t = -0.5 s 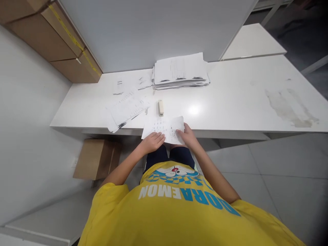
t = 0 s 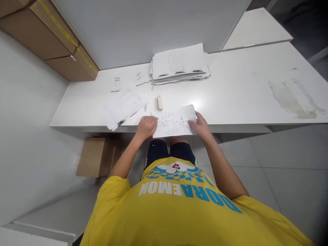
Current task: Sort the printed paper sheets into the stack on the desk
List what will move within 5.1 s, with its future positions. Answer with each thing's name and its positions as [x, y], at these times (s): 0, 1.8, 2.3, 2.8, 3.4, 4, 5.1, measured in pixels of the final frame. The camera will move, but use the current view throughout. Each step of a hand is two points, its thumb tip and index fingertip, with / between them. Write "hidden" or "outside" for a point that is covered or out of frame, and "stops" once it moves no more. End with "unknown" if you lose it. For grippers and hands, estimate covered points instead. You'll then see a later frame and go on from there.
white sheet with scattered printed figures: [173, 122] [200, 66] [186, 64] [176, 63] stops
white sheet with faint print: [126, 106] [126, 106] [126, 106] [126, 106] [129, 110] [119, 99] [163, 124]
left hand: [156, 122]/[158, 120] [155, 113]/[155, 102] [154, 113]/[154, 103] [155, 113]/[153, 103] [145, 113]/[134, 109] [122, 112]/[120, 105] [163, 137]/[171, 126]
right hand: [188, 120]/[189, 112] [217, 67]/[216, 63] unknown

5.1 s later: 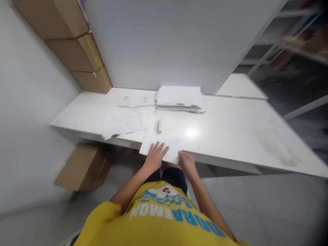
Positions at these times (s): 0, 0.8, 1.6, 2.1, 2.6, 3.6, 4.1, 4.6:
white sheet with faint print: [161, 146] [168, 145] [177, 145] [176, 144] [192, 112] [180, 99] stops
white sheet with four printed grids: [131, 120] [131, 120] [131, 120] [131, 120] [131, 120] [131, 120] [131, 120] [132, 129]
left hand: [159, 159]/[168, 149] [163, 157]/[169, 147] [162, 138]/[162, 126] [156, 138]/[162, 130] [157, 136]/[162, 128] [159, 136]/[164, 130] [161, 139]/[165, 130] [139, 134]/[133, 125]
right hand: [178, 151]/[177, 157] [187, 148]/[189, 155] [194, 148]/[195, 154] [193, 147]/[191, 150] [210, 118]/[210, 122] [190, 100]/[196, 95] [175, 121]/[177, 114] [181, 143]/[184, 135]

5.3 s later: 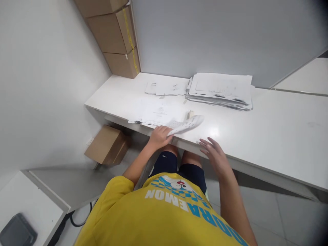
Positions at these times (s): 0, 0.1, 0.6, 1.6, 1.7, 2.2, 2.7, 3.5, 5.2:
white sheet with four printed grids: [183, 125] [194, 131] [193, 137] [204, 137] [207, 137] [209, 138] [209, 134] [211, 131] [242, 99]
left hand: [172, 134]/[172, 130] [179, 140]/[178, 137] [180, 149]/[185, 141] [176, 144]/[185, 137] [178, 144]/[188, 137] [183, 124]/[191, 120] [183, 125]/[191, 121] [184, 125]/[191, 122] [184, 125]/[191, 117]
right hand: [207, 142]/[206, 137] [202, 145]/[199, 139] [208, 142]/[210, 136] [223, 143]/[226, 136] [226, 143]/[228, 136] [230, 143]/[233, 136] [230, 142]/[234, 136] [229, 139]/[232, 131] [258, 112]/[262, 105]

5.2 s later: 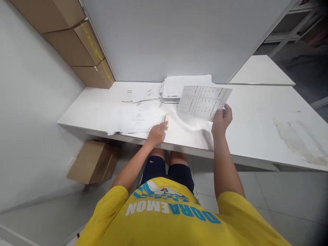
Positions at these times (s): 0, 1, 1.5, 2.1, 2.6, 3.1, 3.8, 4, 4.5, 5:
white sheet with four printed grids: [203, 101] [190, 89] stops
white sheet with centered title text: [136, 120] [136, 120] [139, 120] [149, 133] [169, 146] [184, 145] [183, 139] [182, 136] stops
left hand: [162, 131]/[168, 123] [163, 132]/[166, 124] [151, 130]/[142, 122] [148, 139]/[149, 135] [164, 153]/[166, 148] [162, 152]/[165, 147] [166, 127]/[171, 123] stops

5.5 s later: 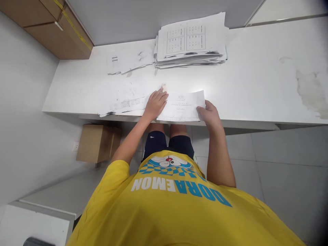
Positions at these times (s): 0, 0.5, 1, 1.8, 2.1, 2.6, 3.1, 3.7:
left hand: [166, 102]/[169, 96] [168, 104]/[169, 89] [167, 104]/[170, 90] [168, 103]/[171, 91] stops

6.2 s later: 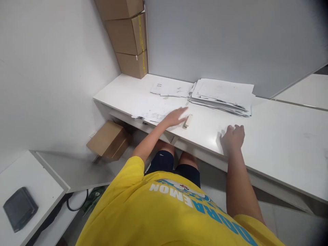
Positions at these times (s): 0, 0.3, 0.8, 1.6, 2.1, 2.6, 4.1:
white sheet with lines of text: [156, 111] [158, 113] [168, 113] [176, 139] [179, 139] [181, 137] [198, 134]
left hand: [185, 121]/[186, 109] [172, 115]/[167, 108] [165, 115]/[170, 110] [177, 149]/[187, 144] [185, 151]/[195, 144] [190, 152]/[197, 144] [209, 159]/[221, 141]

